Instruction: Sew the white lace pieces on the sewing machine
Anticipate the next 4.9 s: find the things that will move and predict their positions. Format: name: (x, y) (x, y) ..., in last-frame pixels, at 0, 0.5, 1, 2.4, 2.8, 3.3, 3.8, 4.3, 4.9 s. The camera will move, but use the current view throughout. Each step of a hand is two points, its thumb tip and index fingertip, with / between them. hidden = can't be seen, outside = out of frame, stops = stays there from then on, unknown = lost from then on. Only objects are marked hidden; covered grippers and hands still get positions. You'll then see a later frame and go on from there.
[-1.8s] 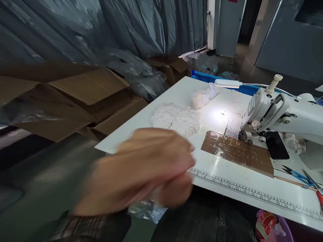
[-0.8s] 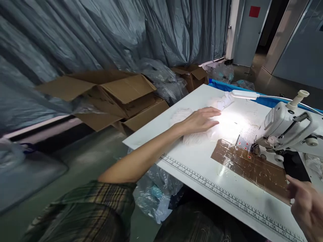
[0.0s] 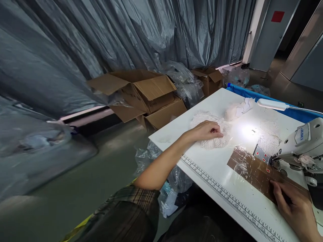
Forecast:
white fringed lace piece: (212, 132) (270, 186) (271, 193) (254, 173) (253, 169) (251, 171) stops
left hand: (223, 135)/(215, 137) (268, 196)/(269, 198) (262, 186)/(269, 187) (258, 175)/(256, 159) (258, 169)/(256, 155) (257, 172)/(253, 155) (254, 170)/(252, 151) stops
right hand: (274, 186)/(269, 183) (275, 199)/(259, 186) (296, 187)/(288, 196) (273, 181)/(267, 169) (280, 181)/(272, 168) (274, 185)/(264, 171) (275, 185)/(265, 170) (274, 186)/(263, 172) (271, 191)/(259, 180)

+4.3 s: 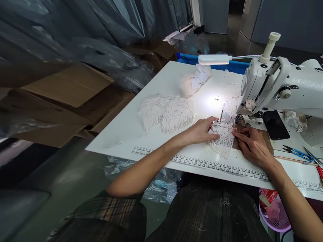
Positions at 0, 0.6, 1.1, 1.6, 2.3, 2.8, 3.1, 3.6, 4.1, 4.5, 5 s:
white fringed lace piece: (223, 136) (223, 137) (226, 141) (228, 136) (228, 134) (229, 134) (229, 134) (230, 133) (230, 127) (229, 123) (231, 121)
left hand: (221, 136)/(219, 121) (221, 135)/(218, 120) (231, 135)/(229, 131) (230, 131)/(234, 125) (228, 129)/(237, 123) (229, 129)/(236, 123) (231, 129)/(233, 130) (231, 131)/(234, 127) (234, 129)/(234, 121) (229, 115)/(231, 114) (231, 133)/(229, 133)
right hand: (241, 140)/(231, 133) (239, 145)/(229, 141) (239, 144)/(229, 139) (239, 140)/(230, 133) (238, 139)/(230, 132) (238, 138)/(230, 132) (238, 138)/(231, 131) (238, 134)/(232, 128) (238, 133)/(233, 125) (245, 135)/(238, 127) (247, 127)/(242, 125)

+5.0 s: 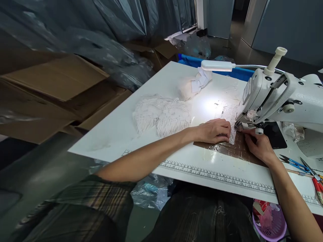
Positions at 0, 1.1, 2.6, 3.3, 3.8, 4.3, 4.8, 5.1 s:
white fringed lace piece: (230, 128) (230, 128) (230, 127) (228, 121) (227, 117) (228, 112) (229, 110) (230, 106)
left hand: (229, 140)/(227, 140) (232, 134)/(231, 136) (228, 146)/(229, 144) (227, 145)/(231, 138) (229, 144)/(232, 135) (230, 144)/(234, 130) (231, 139)/(236, 123) (231, 120)/(235, 115)
right hand: (246, 135)/(241, 133) (237, 141)/(232, 136) (239, 143)/(231, 136) (239, 141)/(232, 132) (239, 140)/(233, 132) (248, 130)/(243, 135) (245, 137)/(241, 132) (244, 138)/(241, 132)

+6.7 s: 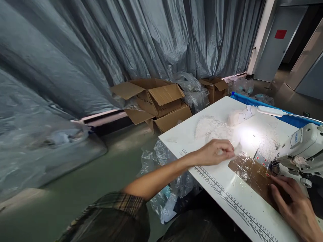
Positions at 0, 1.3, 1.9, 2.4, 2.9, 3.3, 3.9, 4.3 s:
white fringed lace piece: (235, 152) (266, 186) (255, 177) (254, 175) (254, 175) stops
left hand: (235, 156)/(230, 160) (260, 188)/(262, 178) (256, 172)/(257, 160) (254, 169)/(253, 157) (256, 169)/(252, 156) (255, 170)/(253, 157) (255, 170)/(252, 156) (253, 169)/(251, 156)
right hand: (272, 188)/(269, 175) (282, 183)/(283, 184) (270, 173)/(266, 170) (269, 180)/(265, 168) (269, 182)/(262, 170) (270, 187)/(261, 174) (267, 192)/(256, 180) (267, 192)/(257, 180)

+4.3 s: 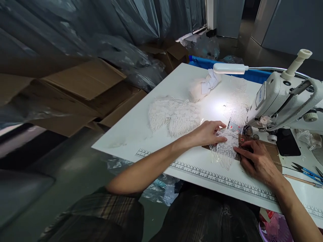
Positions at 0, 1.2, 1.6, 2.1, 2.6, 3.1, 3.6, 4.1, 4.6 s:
white fringed lace piece: (227, 145) (232, 148) (234, 146) (235, 145) (236, 144) (237, 144) (238, 141) (236, 134) (239, 133)
left hand: (227, 140)/(225, 128) (236, 145)/(238, 136) (238, 139)/(242, 133) (239, 142)/(244, 134) (240, 142)/(244, 134) (238, 144)/(239, 141) (239, 140)/(241, 134) (239, 122)/(240, 118) (237, 143)/(238, 141)
right hand: (243, 156)/(233, 149) (243, 153)/(236, 145) (244, 150)/(238, 142) (243, 150)/(239, 141) (243, 150)/(238, 141) (243, 149)/(239, 141) (244, 144)/(241, 134) (245, 145)/(242, 135) (251, 145)/(249, 137)

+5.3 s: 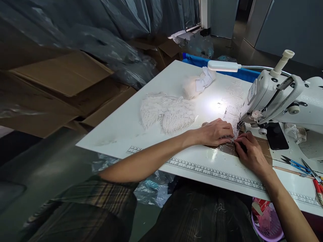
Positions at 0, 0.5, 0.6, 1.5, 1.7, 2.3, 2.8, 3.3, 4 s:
white fringed lace piece: (232, 129) (232, 129) (232, 129) (232, 128) (232, 128) (232, 124) (232, 119) (231, 116) (231, 112)
left hand: (231, 141)/(232, 139) (234, 134)/(234, 135) (234, 137)/(233, 139) (232, 142)/(229, 144) (229, 146)/(228, 145) (229, 147)/(230, 142) (230, 146)/(233, 136) (231, 144)/(234, 133) (232, 142)/(236, 128)
right hand: (236, 143)/(234, 142) (241, 144)/(234, 136) (240, 147)/(230, 141) (243, 141)/(234, 136) (243, 142)/(234, 135) (240, 140)/(234, 133) (242, 141)/(235, 133) (242, 140)/(235, 132) (250, 132)/(245, 133)

